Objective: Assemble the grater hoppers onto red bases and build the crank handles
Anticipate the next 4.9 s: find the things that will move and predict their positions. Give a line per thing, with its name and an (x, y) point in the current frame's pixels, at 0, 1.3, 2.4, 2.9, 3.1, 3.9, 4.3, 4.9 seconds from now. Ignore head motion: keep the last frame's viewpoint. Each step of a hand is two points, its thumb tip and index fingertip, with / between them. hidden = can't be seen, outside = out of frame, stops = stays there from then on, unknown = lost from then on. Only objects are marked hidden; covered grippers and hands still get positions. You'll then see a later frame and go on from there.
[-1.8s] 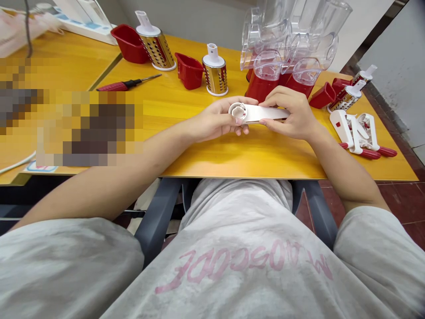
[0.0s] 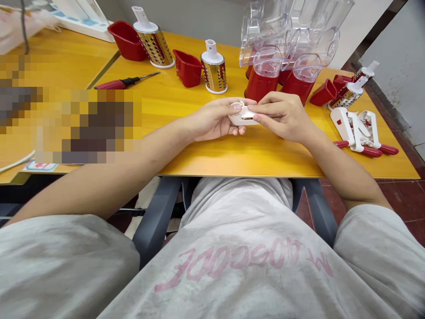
white crank handle with red knob: (250, 114) (253, 111) (253, 130) (251, 106) (250, 106) (247, 108) (244, 117) (243, 119)
left hand: (248, 101)/(253, 106) (252, 111)/(251, 105) (255, 134)/(252, 127) (239, 88)/(240, 98) (235, 88)/(237, 101) (232, 85)/(235, 104) (238, 97)/(243, 111) (237, 108)/(253, 113)
right hand: (253, 119)/(244, 111) (254, 130)/(243, 101) (251, 136)/(245, 112) (264, 125)/(249, 98) (258, 122)/(251, 93) (259, 119)/(251, 99) (258, 129)/(247, 105) (258, 123)/(246, 106)

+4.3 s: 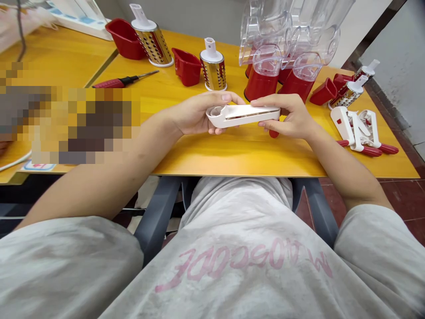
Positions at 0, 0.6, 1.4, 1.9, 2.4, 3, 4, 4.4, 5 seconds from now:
white crank handle with red knob: (244, 116) (242, 119) (240, 134) (239, 136) (234, 139) (240, 126) (246, 124) stops
left hand: (238, 96)/(243, 111) (236, 108)/(253, 112) (250, 121)/(245, 140) (255, 127)/(244, 137) (251, 135)/(249, 141) (243, 141)/(239, 139) (241, 135)/(248, 121) (241, 128)/(245, 120) (237, 132)/(247, 118)
right hand: (258, 128)/(246, 105) (258, 123)/(245, 106) (253, 137)/(246, 109) (249, 140)/(249, 118) (251, 136)/(244, 107) (258, 134)/(250, 117) (249, 130)/(251, 125) (245, 129)/(250, 122) (246, 127)/(252, 124)

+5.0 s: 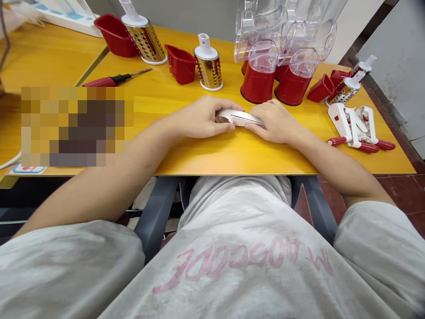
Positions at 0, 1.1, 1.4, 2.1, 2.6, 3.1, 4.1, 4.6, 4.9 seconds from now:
white crank handle with red knob: (242, 119) (242, 117) (243, 116) (243, 117) (243, 119) (234, 72) (247, 107) (245, 122) (246, 128)
left hand: (234, 130)/(244, 116) (236, 130)/(244, 115) (241, 129)/(246, 116) (241, 126)/(242, 117) (243, 127)/(243, 118) (245, 95)/(234, 80) (257, 124)/(245, 112) (254, 122)/(245, 118) (255, 121)/(244, 122)
right hand: (243, 125)/(249, 122) (246, 124)/(247, 120) (245, 124)/(248, 121) (243, 125)/(244, 121) (242, 122)/(245, 122) (252, 97)/(252, 93) (245, 119)/(254, 116) (242, 122)/(249, 130) (236, 115)/(250, 129)

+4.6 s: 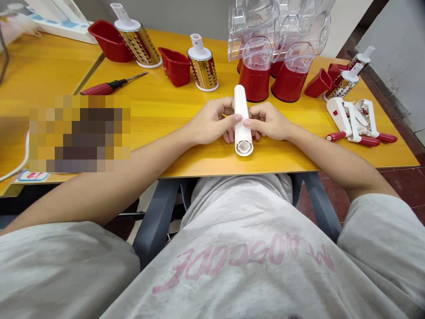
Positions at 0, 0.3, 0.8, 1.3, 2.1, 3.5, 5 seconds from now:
white crank handle with red knob: (242, 121) (243, 126) (244, 126) (245, 134) (239, 123) (234, 117) (293, 116)
left hand: (250, 120)/(242, 117) (251, 120)/(241, 121) (249, 117)/(242, 120) (253, 113)/(242, 127) (253, 121)/(240, 133) (233, 123)/(233, 121) (236, 122)/(237, 102)
right hand: (237, 121)/(247, 129) (232, 114)/(247, 128) (234, 112)/(251, 123) (232, 104)/(247, 126) (235, 90)/(251, 118) (239, 115)/(231, 101) (286, 121)/(297, 119)

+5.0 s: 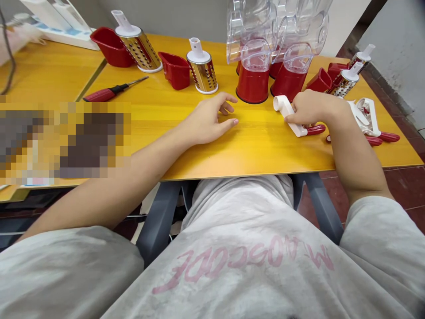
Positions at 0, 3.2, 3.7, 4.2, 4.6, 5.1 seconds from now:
white crank handle with red knob: (292, 117) (315, 127) stops
white crank handle with red knob: hidden (228, 79) (218, 78) (208, 74) (219, 77) (233, 101)
flat white handle cover plate: hidden (385, 97) (285, 129) (281, 132) (280, 107) (254, 103)
left hand: (236, 124)/(236, 104) (243, 107)/(235, 92) (231, 111)/(223, 80) (226, 100)/(226, 64) (218, 91)/(221, 69) (244, 123)/(229, 89)
right hand: (285, 122)/(297, 120) (376, 82)/(373, 83) (267, 125)/(270, 124) (263, 134)/(270, 128) (261, 102)/(260, 88) (237, 114)/(227, 88)

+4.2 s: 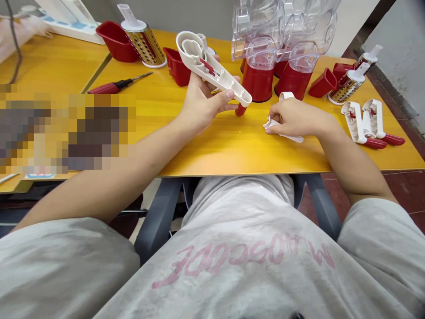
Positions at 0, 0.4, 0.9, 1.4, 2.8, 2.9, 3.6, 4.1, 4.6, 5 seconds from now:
white crank handle with red knob: (214, 71) (224, 74) (238, 99) (239, 99) (239, 101) stops
flat white handle cover plate: (284, 132) (284, 106) (259, 102) (256, 101) (257, 103) stops
left hand: (231, 98)/(232, 62) (223, 88)/(226, 66) (248, 122)/(234, 86) (249, 121)/(237, 89) (248, 122)/(238, 91) (247, 122)/(238, 90) (251, 119)/(240, 92) (249, 121)/(239, 92) (250, 124)/(242, 90) (237, 117)/(246, 90)
right hand: (266, 133)/(273, 127) (266, 101)/(265, 87) (241, 112)/(233, 86) (247, 112)/(230, 82) (250, 116)/(233, 84) (252, 116)/(233, 85) (250, 116)/(232, 87) (246, 115)/(233, 91) (246, 115)/(234, 96) (248, 114)/(234, 91)

